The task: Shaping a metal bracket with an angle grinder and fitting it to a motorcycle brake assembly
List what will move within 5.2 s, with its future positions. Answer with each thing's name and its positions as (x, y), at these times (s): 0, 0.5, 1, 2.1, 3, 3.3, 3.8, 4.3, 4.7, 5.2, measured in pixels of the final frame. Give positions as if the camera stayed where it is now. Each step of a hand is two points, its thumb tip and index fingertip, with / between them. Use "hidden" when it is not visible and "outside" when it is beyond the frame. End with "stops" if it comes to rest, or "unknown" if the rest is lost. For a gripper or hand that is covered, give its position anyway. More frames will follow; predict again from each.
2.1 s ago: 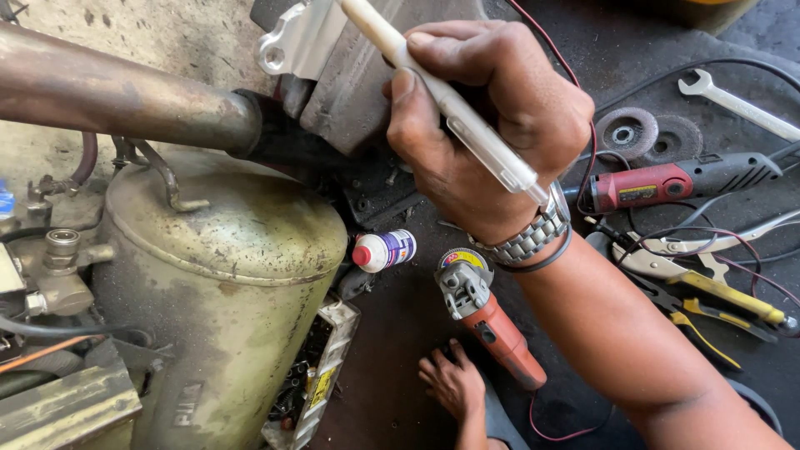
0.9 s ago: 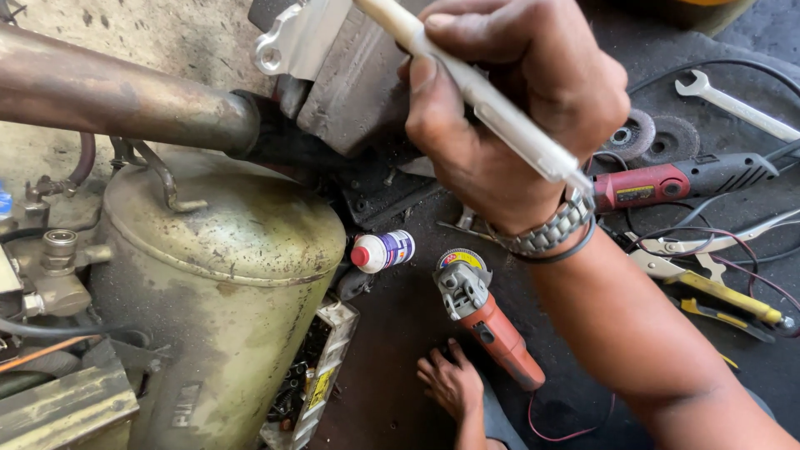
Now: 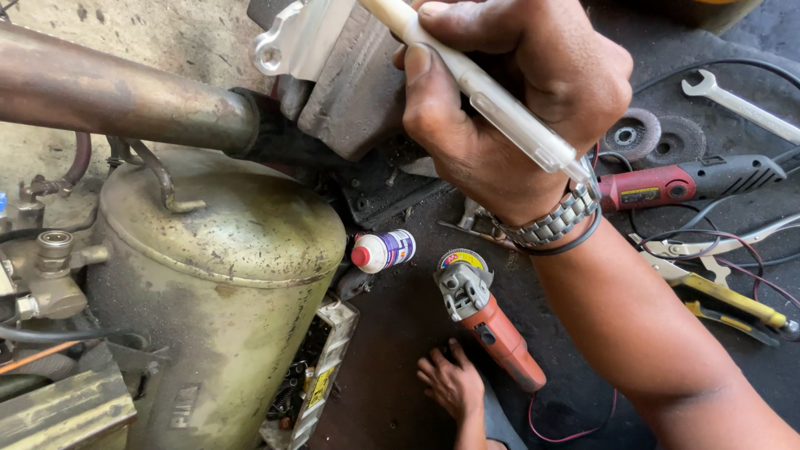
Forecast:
white marker pen: (465, 75) (468, 80) (466, 92) (420, 130) (436, 128) (798, 88) outside outside stops
orange angle grinder: (489, 320) (489, 320) (489, 320) (489, 320) (489, 320) (489, 320) (477, 344) (480, 381) outside outside
left hand: (454, 342)/(444, 354) (454, 341)/(443, 354) (453, 340)/(442, 353) (452, 341)/(440, 352) (453, 342)/(440, 354) (465, 342)/(456, 340) (505, 357)/(486, 347) (513, 399)/(492, 396) outside unknown
right hand: (425, 47)/(448, 30) (425, 51)/(449, 40) (419, 56)/(442, 53) (387, 100)/(400, 102) (404, 105)/(432, 100) outside (799, 228)/outside (598, 352)/(654, 410) outside unknown

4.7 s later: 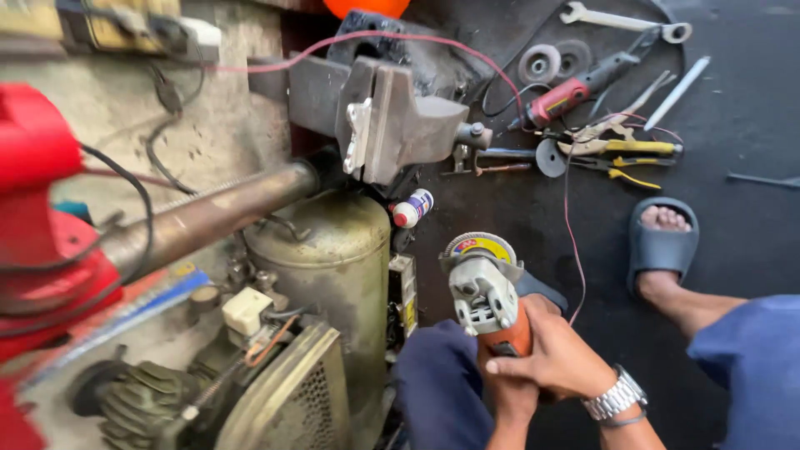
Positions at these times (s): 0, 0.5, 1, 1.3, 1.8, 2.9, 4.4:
orange angle grinder: (502, 328) (382, 300) (337, 253) (335, 234) (337, 233) (354, 210) (348, 209)
left hand: (500, 337)/(501, 328) (414, 383)/(406, 344) (371, 310)/(367, 267) (368, 291)/(362, 250) (376, 286)/(369, 252) (396, 252)/(389, 239) (390, 254)/(382, 240)
right hand: (490, 356)/(505, 322) (360, 347)/(381, 284) (323, 243)/(355, 253) (320, 220)/(348, 234) (324, 208)/(348, 226) (353, 169)/(383, 205) (345, 172)/(384, 209)

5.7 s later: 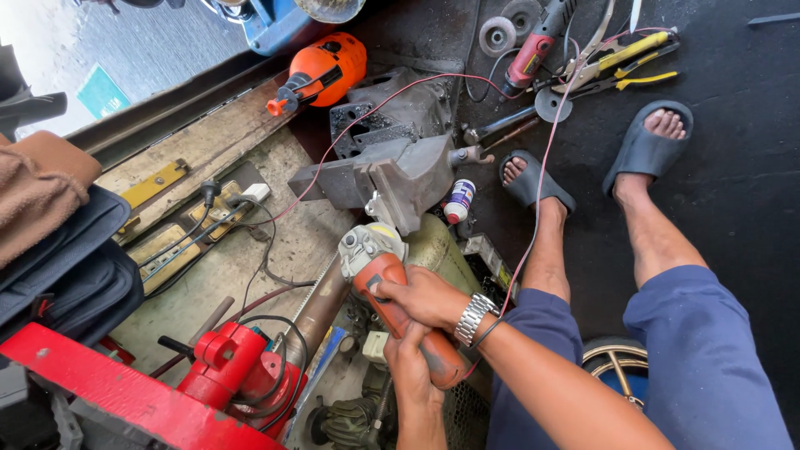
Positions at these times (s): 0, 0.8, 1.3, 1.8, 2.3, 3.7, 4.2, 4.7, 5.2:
left hand: (429, 316)/(421, 304) (429, 314)/(419, 300) (429, 321)/(422, 309) (428, 317)/(422, 305) (425, 319)/(419, 308) (423, 317)/(418, 311) (426, 317)/(422, 315) (426, 323)/(421, 314) (420, 329)/(416, 317)
right hand: (375, 288)/(404, 298) (375, 287)/(405, 298) (375, 294)/(405, 304) (372, 288)/(403, 299) (370, 289)/(400, 300) (367, 287)/(398, 298) (369, 289)/(398, 300) (369, 296)/(398, 307) (364, 302)/(395, 313)

